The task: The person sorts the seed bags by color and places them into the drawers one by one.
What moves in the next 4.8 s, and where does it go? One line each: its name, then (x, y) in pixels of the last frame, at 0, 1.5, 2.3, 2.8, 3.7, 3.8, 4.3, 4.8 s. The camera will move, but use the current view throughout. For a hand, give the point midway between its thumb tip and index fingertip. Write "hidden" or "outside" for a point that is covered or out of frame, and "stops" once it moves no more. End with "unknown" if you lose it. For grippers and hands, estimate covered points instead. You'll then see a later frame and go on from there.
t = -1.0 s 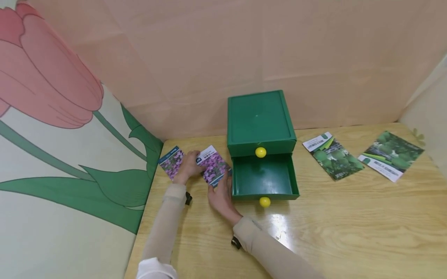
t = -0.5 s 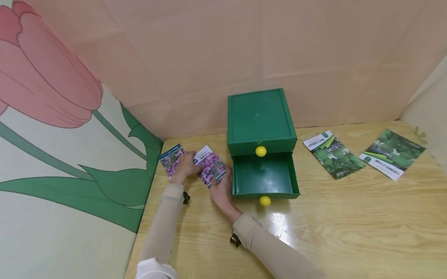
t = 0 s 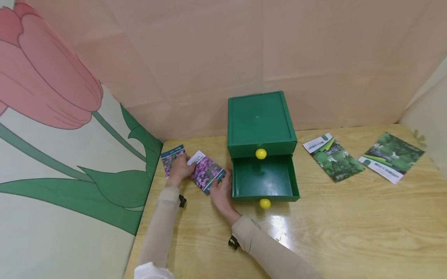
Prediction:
purple flower seed bag: (206, 172) (192, 173) (183, 170) (189, 170) (212, 175) (215, 175) (229, 177) (238, 178)
left hand: (201, 162) (181, 166) (172, 165) (176, 166) (196, 174) (199, 175) (210, 179) (218, 180)
right hand: (229, 174) (220, 174) (214, 171) (220, 170) (242, 173) (245, 173) (264, 178) (275, 177)

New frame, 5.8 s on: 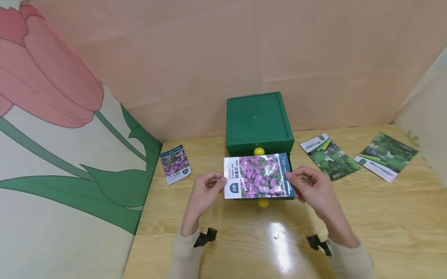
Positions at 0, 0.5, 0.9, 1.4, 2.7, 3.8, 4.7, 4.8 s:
left hand: (235, 181) (241, 182) (242, 181) (243, 178) (243, 177) (211, 168) (186, 154) (183, 154)
right hand: (296, 178) (301, 178) (300, 177) (299, 176) (298, 173) (250, 193) (206, 185) (203, 185)

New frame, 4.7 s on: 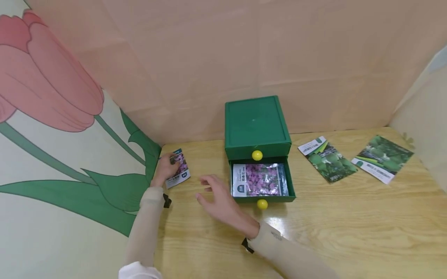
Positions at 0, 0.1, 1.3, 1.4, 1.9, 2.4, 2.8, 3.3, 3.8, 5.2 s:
purple flower seed bag: (177, 167) (178, 167) (180, 170) (181, 173) (187, 180) (191, 182) (190, 184) (185, 184) (183, 182) (203, 186)
left hand: (185, 157) (182, 157) (181, 163) (182, 165) (187, 171) (190, 174) (186, 173) (177, 173) (174, 172) (187, 184)
right hand: (205, 187) (202, 187) (211, 180) (211, 180) (211, 182) (209, 187) (210, 186) (203, 190) (203, 191) (238, 191)

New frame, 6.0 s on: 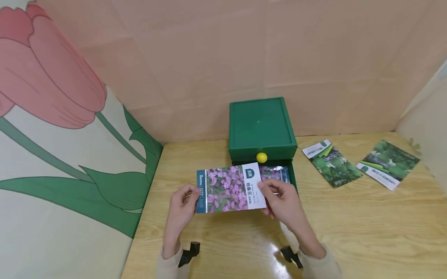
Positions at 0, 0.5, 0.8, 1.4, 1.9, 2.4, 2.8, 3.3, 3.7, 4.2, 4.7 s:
purple flower seed bag: (230, 188) (245, 186) (251, 186) (261, 185) (262, 183) (263, 179) (264, 180) (263, 180) (263, 179) stops
left hand: (208, 193) (222, 191) (229, 191) (238, 190) (242, 186) (244, 183) (244, 184) (244, 184) (244, 184) (244, 182) (243, 179)
right hand: (266, 188) (282, 186) (288, 185) (298, 185) (301, 184) (301, 180) (300, 180) (300, 180) (300, 179) (299, 178) (298, 174)

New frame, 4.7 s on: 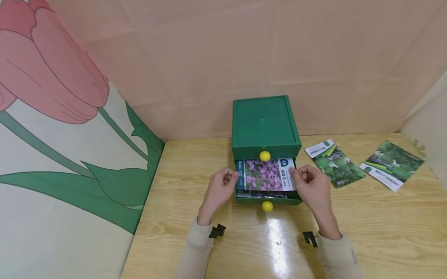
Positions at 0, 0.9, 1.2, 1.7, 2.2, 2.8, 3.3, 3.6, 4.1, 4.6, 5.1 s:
green drawer with yellow knob: (267, 200) (267, 200) (267, 200) (267, 200) (267, 200) (267, 201) (267, 199) (267, 197) (268, 195) (267, 190) (267, 188)
left hand: (246, 178) (242, 165) (242, 151) (246, 140) stops
right hand: (302, 173) (306, 183) (310, 192) (293, 209) (276, 212) (274, 210) (274, 208) (274, 206) (273, 203) (273, 198) (273, 195)

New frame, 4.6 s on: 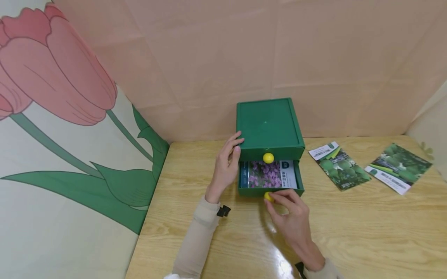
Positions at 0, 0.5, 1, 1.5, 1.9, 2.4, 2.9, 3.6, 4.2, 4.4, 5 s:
green drawer with yellow knob: (270, 191) (270, 188) (270, 186) (271, 183) (270, 181) (269, 179) (270, 176) (269, 174) (269, 172) stops
right hand: (276, 200) (277, 196) (277, 194) (277, 190) (277, 189) (276, 186) (276, 183) (275, 180) (275, 179) stops

